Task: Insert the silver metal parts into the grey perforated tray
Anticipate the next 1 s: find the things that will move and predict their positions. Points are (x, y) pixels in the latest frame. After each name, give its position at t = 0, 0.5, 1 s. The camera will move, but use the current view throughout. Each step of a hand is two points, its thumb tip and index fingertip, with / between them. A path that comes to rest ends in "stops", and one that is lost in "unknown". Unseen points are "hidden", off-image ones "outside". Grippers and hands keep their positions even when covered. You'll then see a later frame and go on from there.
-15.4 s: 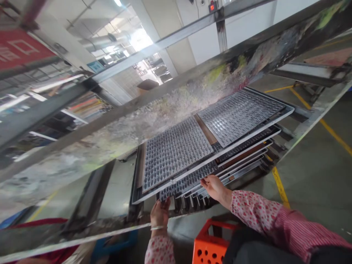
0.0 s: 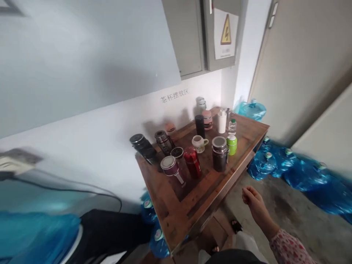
dark thermos with silver lid: (219, 154) (215, 165) (214, 171)
right hand: (243, 190)/(243, 193) (218, 179)/(221, 159) (217, 187)/(215, 164)

